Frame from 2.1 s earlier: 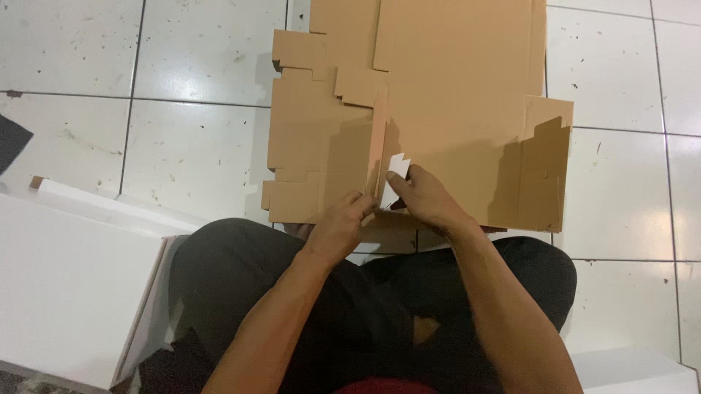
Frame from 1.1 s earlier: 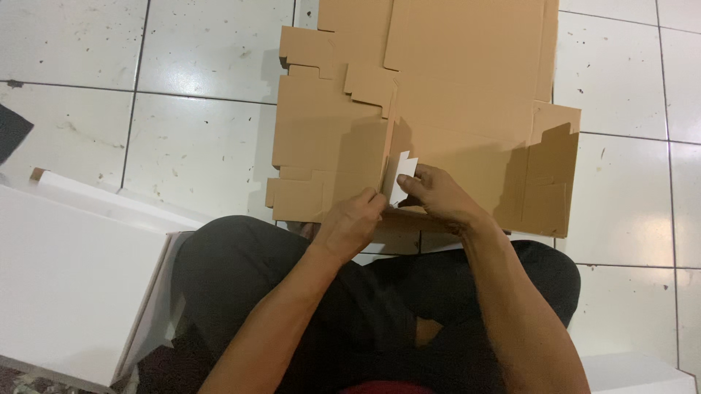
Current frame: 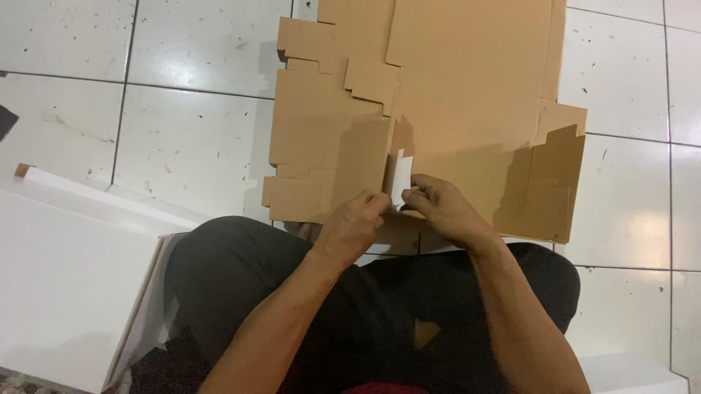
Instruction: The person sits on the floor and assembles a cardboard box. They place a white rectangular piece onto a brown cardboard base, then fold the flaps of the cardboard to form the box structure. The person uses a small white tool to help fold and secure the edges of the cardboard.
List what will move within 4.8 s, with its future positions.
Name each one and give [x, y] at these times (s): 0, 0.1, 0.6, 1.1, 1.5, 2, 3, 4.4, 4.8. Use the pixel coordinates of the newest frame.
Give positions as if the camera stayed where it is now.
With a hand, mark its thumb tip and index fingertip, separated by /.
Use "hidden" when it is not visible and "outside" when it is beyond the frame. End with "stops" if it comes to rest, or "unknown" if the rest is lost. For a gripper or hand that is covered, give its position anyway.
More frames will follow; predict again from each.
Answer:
left hand: [380, 213]/[378, 211] [379, 213]/[377, 215] [370, 208]/[372, 215] [366, 212]/[372, 219] [373, 212]/[374, 220] [368, 212]/[374, 219] [366, 218]/[366, 227] [379, 216]/[380, 212] [379, 211]/[385, 206]
right hand: [403, 190]/[394, 189] [404, 193]/[395, 189] [401, 194]/[392, 190] [388, 206]/[397, 188] [390, 196]/[395, 188] [394, 191]/[396, 186] stops

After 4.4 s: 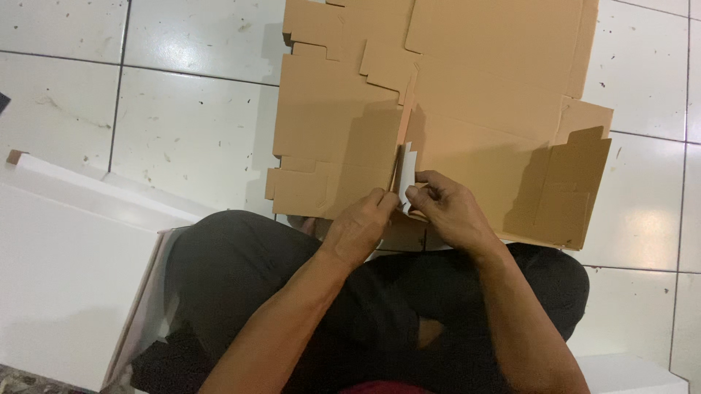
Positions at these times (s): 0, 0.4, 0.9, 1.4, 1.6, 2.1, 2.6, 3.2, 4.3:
brown die-cut cardboard box blank with white underside: [489, 103] [491, 104] [491, 103] [490, 103] [491, 103] [492, 103] [506, 105] [527, 106] [527, 103]
left hand: [386, 214]/[388, 209] [386, 209]/[393, 204] [382, 210]/[391, 202] [383, 212]/[393, 206] [381, 212]/[393, 206] [387, 215]/[394, 181] [412, 215]/[402, 208] [417, 204]/[439, 177] [435, 199]/[419, 194]
right hand: [406, 188]/[406, 184] [405, 188]/[407, 182] [405, 190]/[405, 181] [408, 187]/[407, 180] [405, 188]/[407, 179] [407, 177]/[405, 177] [422, 185]/[412, 185] [441, 223]/[436, 208] [438, 215]/[437, 206]

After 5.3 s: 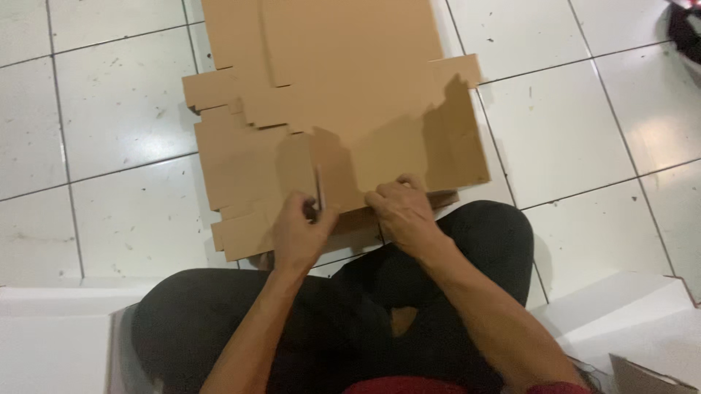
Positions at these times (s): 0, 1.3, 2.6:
brown die-cut cardboard box blank with white underside: [367, 95] [348, 113] [333, 123]
left hand: [331, 206]/[314, 202] [295, 221]/[283, 203] [289, 213]/[270, 189]
right hand: [374, 203]/[369, 205] [448, 193]/[450, 194] [425, 190]/[435, 173]

